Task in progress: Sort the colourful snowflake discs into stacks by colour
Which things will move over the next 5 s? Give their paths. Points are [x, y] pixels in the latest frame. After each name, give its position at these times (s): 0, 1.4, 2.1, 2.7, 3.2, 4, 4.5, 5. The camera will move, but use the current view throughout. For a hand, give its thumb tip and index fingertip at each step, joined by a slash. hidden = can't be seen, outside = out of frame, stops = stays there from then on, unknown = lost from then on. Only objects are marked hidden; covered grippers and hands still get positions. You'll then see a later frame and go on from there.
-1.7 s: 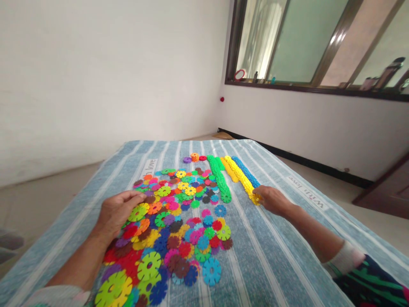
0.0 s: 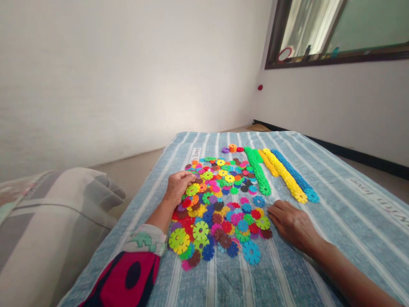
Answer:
golden yellow snowflake disc: hidden hidden hidden hidden [257, 206] [266, 209] hidden hidden
left hand: [196, 175]/[196, 177] [188, 173]/[187, 174] [191, 175]/[189, 175] stops
right hand: [271, 214]/[272, 221] [264, 210]/[262, 215] [258, 210]/[259, 214] [262, 210]/[262, 216] [263, 211]/[262, 216] [266, 213]/[267, 219] [265, 215]/[269, 224] [250, 233]/[249, 218]

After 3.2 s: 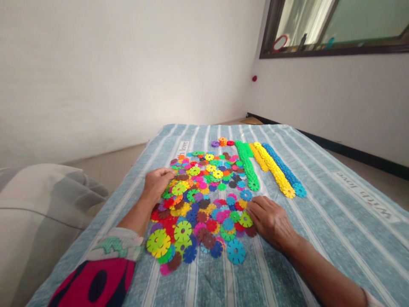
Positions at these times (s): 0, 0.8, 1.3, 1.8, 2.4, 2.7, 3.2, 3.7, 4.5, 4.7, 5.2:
golden yellow snowflake disc: [243, 205] [253, 207] hidden hidden [265, 215] stops
right hand: [250, 210]/[249, 214] [253, 211]/[254, 217] [252, 214]/[255, 222] [236, 232]/[236, 216] [231, 229]/[229, 221] [230, 234]/[227, 224] [234, 231]/[233, 231] [265, 207]/[265, 211] [262, 215]/[262, 218] [261, 218]/[260, 218] [265, 220]/[265, 220]

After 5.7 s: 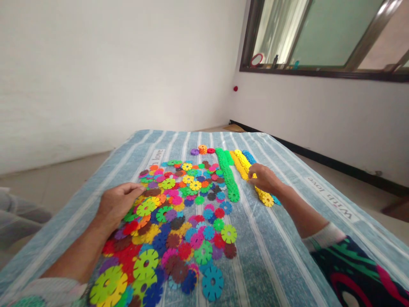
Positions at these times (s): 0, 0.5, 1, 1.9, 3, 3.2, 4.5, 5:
golden yellow snowflake disc: [252, 177] [248, 174] [247, 174] [246, 183] stops
left hand: [145, 189]/[144, 190] [144, 190]/[143, 190] [144, 190]/[144, 191] [146, 191]/[146, 192] [146, 193]/[150, 194] stops
right hand: [251, 181]/[250, 180] [247, 178]/[245, 177] [247, 177]/[244, 174] [228, 221]/[228, 230] [186, 264]/[188, 259] [187, 269]/[187, 262] [177, 286]/[176, 258] [169, 282]/[170, 260]

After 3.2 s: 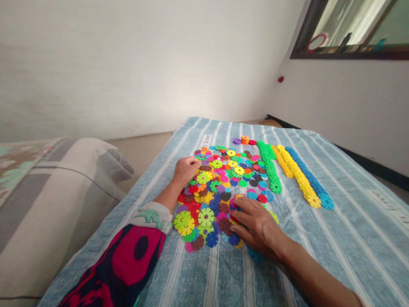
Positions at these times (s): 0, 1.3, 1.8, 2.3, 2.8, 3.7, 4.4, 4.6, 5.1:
right hand: [233, 225]/[232, 221] [225, 234]/[224, 216] [219, 229]/[219, 215] [220, 224]/[219, 220] [228, 215]/[229, 220] [230, 206]/[231, 213] [229, 204]/[229, 205] stops

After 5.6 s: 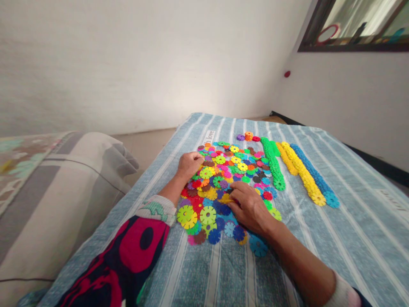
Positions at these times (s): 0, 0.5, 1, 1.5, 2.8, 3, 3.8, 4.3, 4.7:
golden yellow snowflake disc: [226, 198] [227, 198] [226, 200] [227, 198] [226, 198] [226, 200] [297, 172] [300, 169] [297, 168]
right hand: [228, 201]/[231, 205] [228, 202]/[227, 200] [230, 201]/[231, 204] [231, 198]/[235, 206] [229, 201]/[228, 201] [228, 202]/[229, 205] [293, 173]/[292, 175] [299, 171]/[295, 170] [296, 169]/[293, 168]

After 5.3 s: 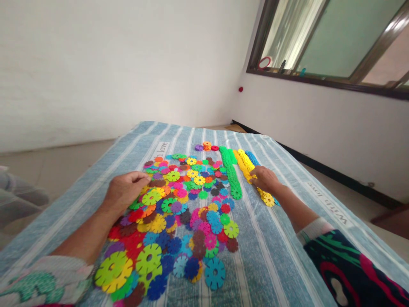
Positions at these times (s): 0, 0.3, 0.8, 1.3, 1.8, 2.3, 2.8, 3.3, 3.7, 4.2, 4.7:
golden yellow snowflake disc: [213, 207] [213, 207] [213, 207] [213, 207] [213, 207] [213, 207] [213, 207] [213, 207] [208, 212] stops
right hand: [252, 180]/[250, 177] [252, 180]/[250, 179] [253, 180]/[250, 178] [251, 180]/[249, 179] [251, 180]/[250, 180] [251, 180]/[250, 180] [241, 184]/[240, 185] [216, 209]/[214, 211] [215, 216]/[208, 215] [211, 214]/[211, 215] [207, 221]/[203, 217]

